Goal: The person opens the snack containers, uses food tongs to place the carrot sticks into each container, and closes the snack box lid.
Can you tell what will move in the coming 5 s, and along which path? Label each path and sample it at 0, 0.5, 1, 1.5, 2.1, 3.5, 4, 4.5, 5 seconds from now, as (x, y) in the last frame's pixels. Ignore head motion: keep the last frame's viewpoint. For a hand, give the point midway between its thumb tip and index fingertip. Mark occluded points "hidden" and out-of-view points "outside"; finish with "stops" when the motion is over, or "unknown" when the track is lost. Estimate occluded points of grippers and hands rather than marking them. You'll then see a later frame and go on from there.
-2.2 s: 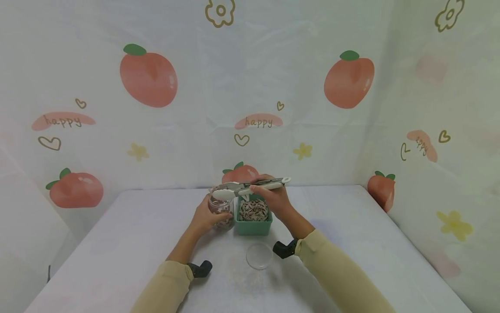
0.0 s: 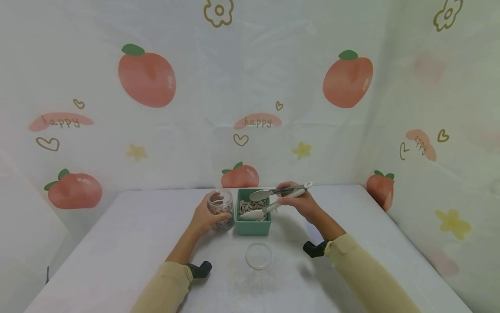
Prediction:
white and steel food tongs: (277, 198) (273, 199) (271, 199) (270, 200) (272, 199) (281, 189) (272, 181) (260, 179) (255, 183)
bunch of pale snack sticks: hidden hidden hidden hidden (251, 208) (250, 192) (238, 182) (225, 180) (221, 185)
right hand: (276, 195) (271, 198) (270, 199) (269, 199) (270, 198) (281, 186) (272, 178) (261, 176) (255, 180)

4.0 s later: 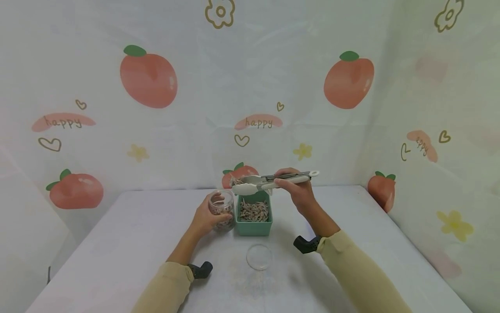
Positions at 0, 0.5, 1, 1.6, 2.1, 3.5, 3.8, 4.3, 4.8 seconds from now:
white and steel food tongs: (273, 182) (261, 180) (256, 184) (253, 188) (254, 187) (277, 183) (279, 189) (276, 196) (277, 198)
bunch of pale snack sticks: (239, 183) (226, 180) (222, 186) (221, 191) hidden hidden hidden hidden hidden
right hand: (273, 179) (261, 177) (256, 180) (254, 185) (254, 184) (278, 180) (278, 187) (275, 195) (274, 197)

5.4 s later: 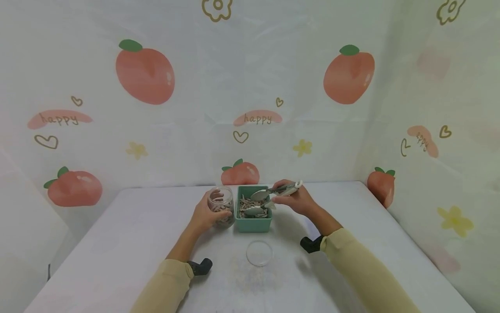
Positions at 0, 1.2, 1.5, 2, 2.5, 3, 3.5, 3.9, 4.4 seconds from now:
white and steel food tongs: (273, 197) (274, 198) (275, 198) (278, 197) (282, 190) (279, 180) (263, 177) (254, 180) (251, 185)
bunch of pale snack sticks: hidden hidden hidden (251, 202) (252, 192) (246, 179) (228, 177) (220, 180) (219, 188)
right hand: (270, 196) (273, 198) (273, 199) (276, 196) (281, 188) (277, 177) (261, 175) (253, 177) (250, 183)

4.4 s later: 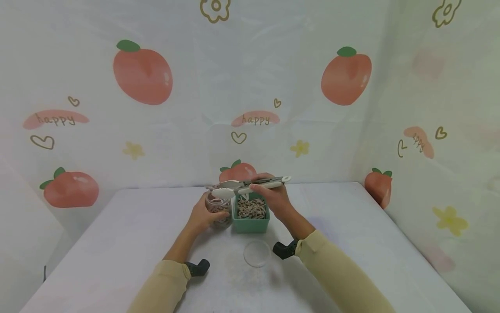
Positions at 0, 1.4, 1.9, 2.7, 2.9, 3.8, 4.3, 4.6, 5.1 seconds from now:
white and steel food tongs: (248, 186) (274, 186) (274, 193) (271, 196) (270, 195) (265, 194) (266, 196) (266, 196) (271, 193)
right hand: (248, 183) (275, 183) (274, 190) (268, 194) (268, 194) (263, 192) (264, 194) (264, 194) (270, 191)

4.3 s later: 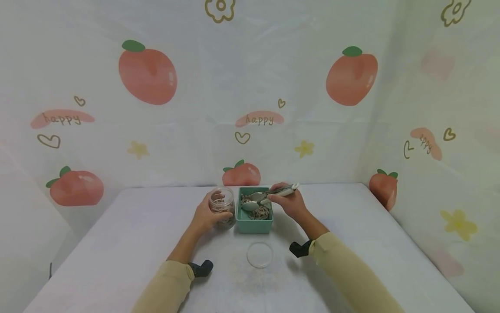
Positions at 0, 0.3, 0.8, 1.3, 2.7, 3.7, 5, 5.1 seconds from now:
white and steel food tongs: (270, 197) (269, 196) (274, 194) (279, 191) (255, 182) (255, 186) (280, 190) (280, 191)
bunch of pale snack sticks: hidden (247, 201) (250, 196) (252, 193) (226, 183) hidden hidden hidden
right hand: (267, 194) (268, 195) (273, 192) (278, 188) (254, 179) (256, 183) (279, 187) (280, 188)

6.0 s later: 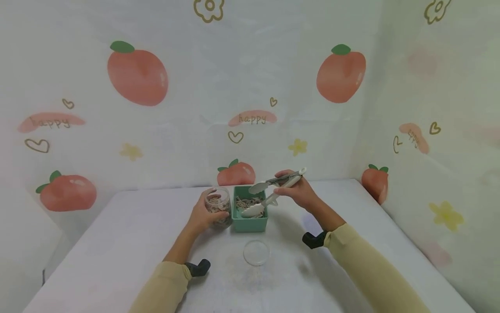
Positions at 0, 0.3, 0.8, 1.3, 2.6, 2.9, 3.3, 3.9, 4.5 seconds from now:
white and steel food tongs: (276, 188) (275, 186) (272, 187) (271, 190) (269, 193) (269, 195) (266, 194) (268, 196) (274, 191)
right hand: (273, 185) (273, 183) (268, 186) (267, 190) (266, 193) (265, 194) (263, 194) (265, 195) (272, 189)

